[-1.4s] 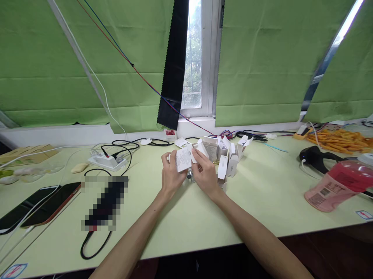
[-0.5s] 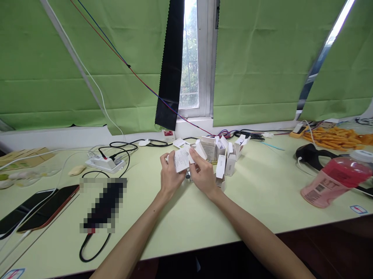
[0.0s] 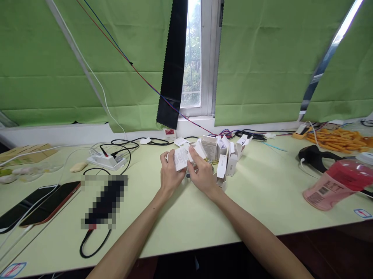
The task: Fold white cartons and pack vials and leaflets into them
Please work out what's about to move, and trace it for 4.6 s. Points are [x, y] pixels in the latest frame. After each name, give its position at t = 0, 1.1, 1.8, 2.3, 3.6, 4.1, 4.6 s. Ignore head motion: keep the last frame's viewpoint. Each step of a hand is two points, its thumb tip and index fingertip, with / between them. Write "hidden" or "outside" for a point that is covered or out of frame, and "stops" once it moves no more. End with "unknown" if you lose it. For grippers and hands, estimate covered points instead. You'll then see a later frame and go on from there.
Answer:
right hand: [189, 163]/[188, 145] [191, 163]/[194, 148] [187, 167]/[187, 149] [188, 165]/[186, 149] [190, 161]/[190, 147] [193, 162]/[187, 151] [189, 166]/[184, 154]

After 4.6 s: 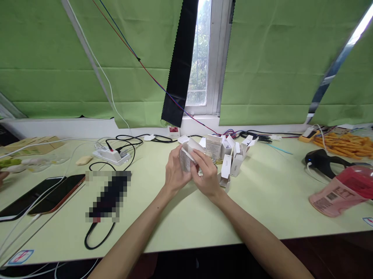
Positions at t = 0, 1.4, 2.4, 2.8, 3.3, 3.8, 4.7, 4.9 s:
small white carton: [186, 157] [180, 151] [172, 143] [175, 141] [177, 131] [181, 137] [178, 145] [179, 145]
left hand: [194, 164]/[181, 144] [191, 159]/[169, 141] [183, 151]/[169, 139] [183, 149]/[174, 140] [185, 137]/[174, 130] [188, 142]/[180, 133] [183, 146]/[176, 143] [184, 146]/[177, 142]
right hand: [194, 164]/[189, 152] [199, 165]/[197, 157] [182, 177]/[178, 174] [182, 174]/[179, 174] [181, 173]/[178, 174] [181, 173]/[177, 174] stops

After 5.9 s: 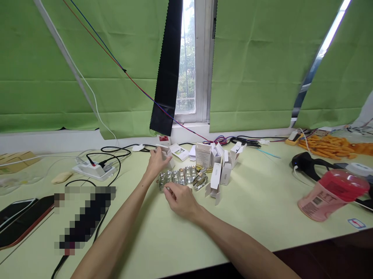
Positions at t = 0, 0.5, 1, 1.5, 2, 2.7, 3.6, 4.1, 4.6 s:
left hand: [171, 156]/[164, 152] [171, 158]/[165, 153] [171, 157]/[165, 153] [171, 156]/[167, 153] [169, 157]/[164, 150] [170, 147]/[168, 144] [190, 159]/[189, 152] [194, 154]/[192, 152] [191, 154]/[189, 149]
right hand: [166, 190]/[164, 192] [166, 190]/[164, 192] [165, 191]/[163, 192] [165, 191]/[163, 193] [165, 191]/[163, 193] [165, 193]/[165, 199] [161, 200]/[163, 204] [159, 202]/[163, 205] [159, 201]/[164, 208]

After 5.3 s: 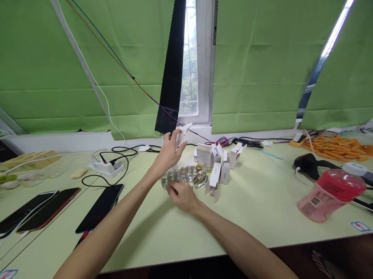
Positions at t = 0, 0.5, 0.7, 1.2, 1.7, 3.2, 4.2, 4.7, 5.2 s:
white carton with green flower picture: [183, 134] [183, 153] [184, 156] [194, 158] [194, 164] [191, 167] [175, 181] [174, 184] [176, 185]
left hand: [186, 143]/[183, 132] [176, 166]/[164, 157] [176, 171]/[166, 163] [182, 181]/[185, 171] [180, 185]/[187, 174] [173, 183]/[175, 192] [165, 168]/[170, 169] [168, 168]/[169, 166] [172, 170]/[171, 166]
right hand: [169, 186]/[169, 194] [184, 172]/[182, 167] [188, 168]/[185, 163] [197, 162]/[189, 162] [202, 159]/[191, 159] [179, 174]/[185, 165] [178, 179]/[170, 176] [184, 170]/[183, 163] [181, 172]/[188, 160]

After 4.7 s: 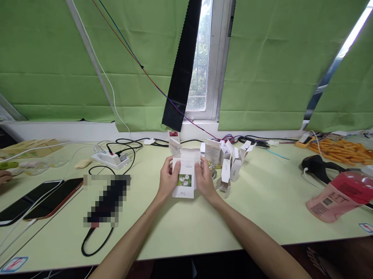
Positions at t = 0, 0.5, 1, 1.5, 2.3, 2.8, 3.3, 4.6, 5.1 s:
white carton with green flower picture: [185, 177] [187, 178] [188, 178] [188, 181] stops
left hand: [181, 161]/[179, 159] [184, 163]/[181, 159] [185, 165]/[184, 159] [186, 166]/[186, 163] stops

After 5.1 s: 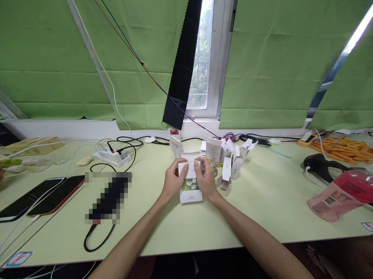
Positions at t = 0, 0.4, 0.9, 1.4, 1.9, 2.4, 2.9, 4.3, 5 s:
left hand: [189, 165]/[188, 163] [189, 164]/[188, 163] [189, 165]/[188, 163] [189, 165]/[188, 163] [183, 162]/[187, 162] stops
right hand: [196, 163]/[195, 162] [196, 163]/[195, 162] [196, 162]/[195, 162] [196, 163]/[195, 162] [196, 163]/[195, 164] [197, 163]/[194, 163] [197, 163]/[195, 162] [198, 163]/[197, 164] [199, 163]/[201, 155]

